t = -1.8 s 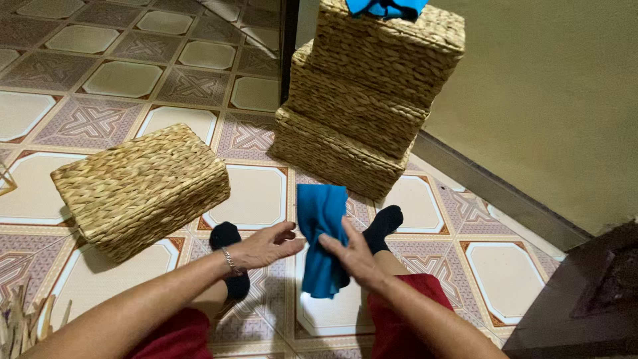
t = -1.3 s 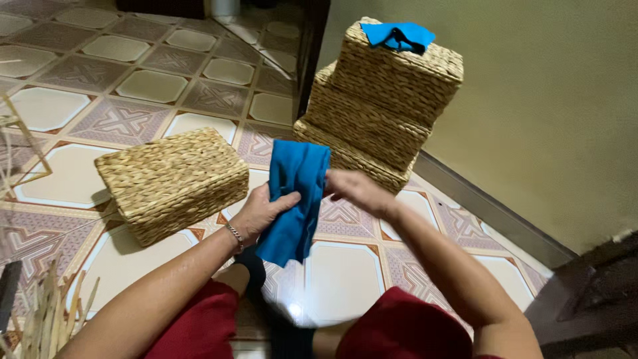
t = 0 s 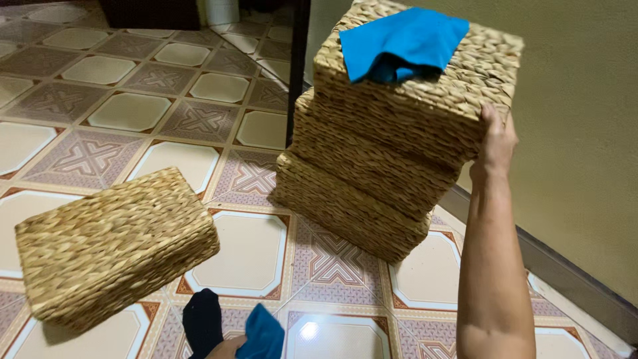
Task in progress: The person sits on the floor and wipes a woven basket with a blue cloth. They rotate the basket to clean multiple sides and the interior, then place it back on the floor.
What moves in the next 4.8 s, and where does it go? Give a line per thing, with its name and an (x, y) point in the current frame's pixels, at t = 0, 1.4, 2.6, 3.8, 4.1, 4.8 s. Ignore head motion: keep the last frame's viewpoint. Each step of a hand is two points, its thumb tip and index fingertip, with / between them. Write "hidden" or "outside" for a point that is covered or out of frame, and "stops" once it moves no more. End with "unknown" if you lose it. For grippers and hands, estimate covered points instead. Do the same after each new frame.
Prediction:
small woven basket: (417, 85) (400, 297) (386, 334) (386, 334) (389, 346) outside
folded blue cloth: (262, 335) outside outside outside outside outside
loose blue cloth: (403, 45) (381, 358) outside outside stops
left hand: outside/(245, 345) (330, 323)/(279, 268) outside/(283, 358) outside/(328, 348) (320, 344)/(304, 319) outside
right hand: (486, 108)/(493, 104) outside outside outside outside outside

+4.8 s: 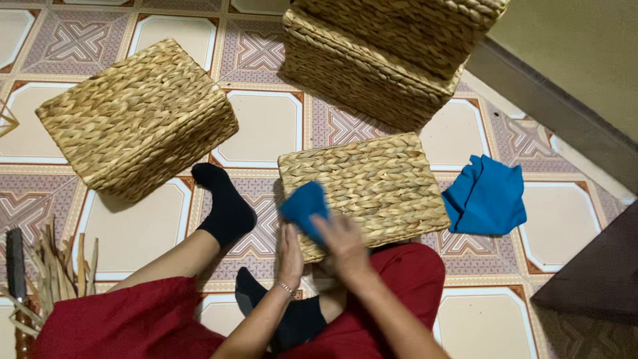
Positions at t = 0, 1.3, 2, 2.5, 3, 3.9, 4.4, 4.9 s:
folded blue cloth: (307, 209) (373, 170) (416, 171) (354, 209) (326, 218) (383, 220) (389, 218) (430, 205)
left hand: (288, 227)/(290, 215) (290, 223)/(283, 212) (294, 229)/(283, 217) (291, 228)/(284, 216) (291, 231)/(286, 220) (352, 162)/(350, 155) (344, 154)/(342, 157) (347, 159)/(347, 162)
right hand: (331, 251)/(319, 221) (368, 200)/(368, 172) (414, 195)/(421, 168) (366, 252)/(363, 216) (334, 252)/(327, 226) (373, 248)/(389, 223) (395, 244)/(406, 217) (416, 222)/(440, 204)

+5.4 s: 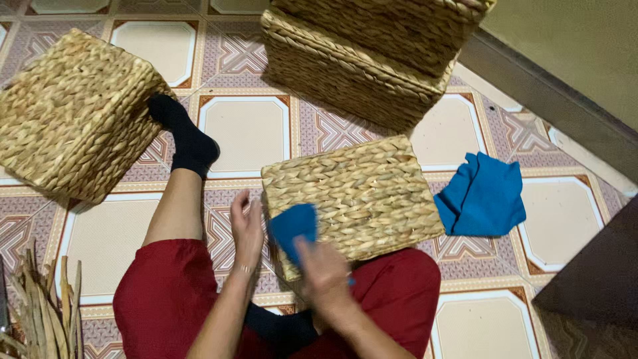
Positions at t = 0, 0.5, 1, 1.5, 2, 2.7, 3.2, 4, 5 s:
folded blue cloth: (295, 231) (430, 209) (303, 230) (353, 189) (393, 155) (285, 176) (376, 172) (407, 213) (439, 198)
left hand: (258, 202)/(249, 192) (287, 242)/(271, 224) (280, 245)/(268, 225) (316, 260)/(273, 225) (316, 264)/(273, 228) (315, 265)/(275, 226) (308, 255)/(276, 226) (281, 243)/(277, 223) (288, 197)/(270, 193)
right hand: (308, 262)/(302, 237) (430, 234)/(439, 208) (326, 262)/(316, 235) (349, 214)/(349, 204) (409, 170)/(399, 151) (309, 187)/(298, 178) (386, 197)/(381, 168) (408, 236)/(407, 213) (442, 195)/(456, 185)

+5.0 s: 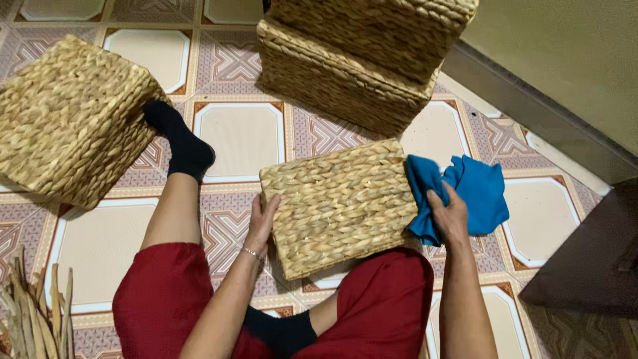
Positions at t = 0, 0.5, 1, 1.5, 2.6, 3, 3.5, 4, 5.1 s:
small woven basket: (341, 207) (325, 184) (324, 194) (326, 183) (333, 188) (319, 197) (331, 180) (329, 193) (331, 185)
folded blue cloth: (425, 195) (421, 189) (446, 188) (264, 225) (253, 207) (381, 139) (234, 249) (362, 175) (295, 222)
left hand: (280, 197)/(262, 194) (274, 215)/(236, 178) (263, 255)/(225, 216) (259, 242)/(245, 216) (289, 252)/(243, 213) (297, 255)/(238, 215) (292, 262)/(290, 246) (296, 255)/(239, 217) (296, 252)/(238, 216)
right hand: (428, 192)/(441, 182) (415, 188)/(422, 172) (439, 194)/(464, 179) (259, 263)/(255, 228) (276, 231)/(260, 209) (389, 158)/(392, 134) (267, 261)/(247, 248) (375, 204)/(365, 177) (312, 246)/(300, 228)

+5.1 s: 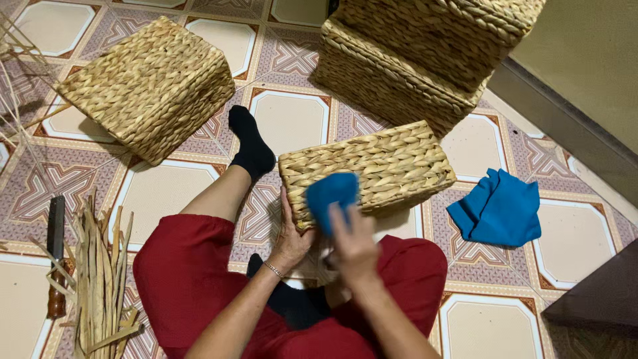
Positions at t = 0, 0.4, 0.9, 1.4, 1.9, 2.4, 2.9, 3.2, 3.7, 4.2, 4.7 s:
folded blue cloth: (332, 199) (375, 188) (433, 179) (337, 209) (433, 178) (349, 205) (348, 196) (335, 203) (419, 129) (320, 154) (410, 140)
left hand: (325, 233)/(280, 191) (322, 230)/(278, 192) (323, 233)/(319, 203) (314, 228)/(322, 213) (321, 231)/(328, 209) (316, 228)/(293, 188) (322, 229)/(281, 180) stops
right hand: (343, 225)/(337, 203) (394, 208)/(385, 190) (432, 207)/(441, 166) (343, 247)/(333, 211) (435, 207)/(437, 172) (371, 240)/(355, 204) (357, 226)/(348, 194) (358, 237)/(342, 202) (412, 148)/(426, 113) (329, 188)/(319, 152) (421, 157)/(414, 129)

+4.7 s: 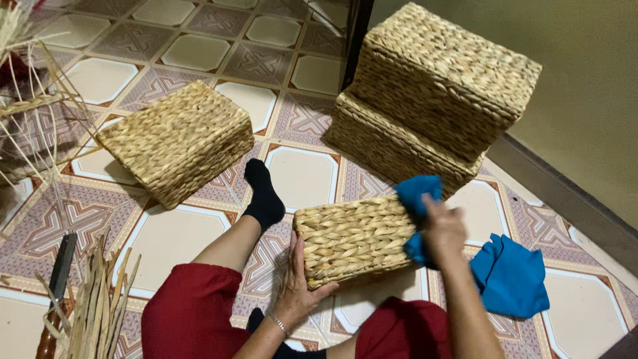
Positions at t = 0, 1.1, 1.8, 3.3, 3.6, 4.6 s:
folded blue cloth: (420, 204) (427, 236) (410, 245) (317, 271) (358, 256) (416, 227)
right hand: (430, 222)/(423, 195) (417, 250)/(434, 227) (422, 272)/(418, 240) (330, 305)/(322, 274) (377, 282)/(369, 256) (430, 252)/(423, 218)

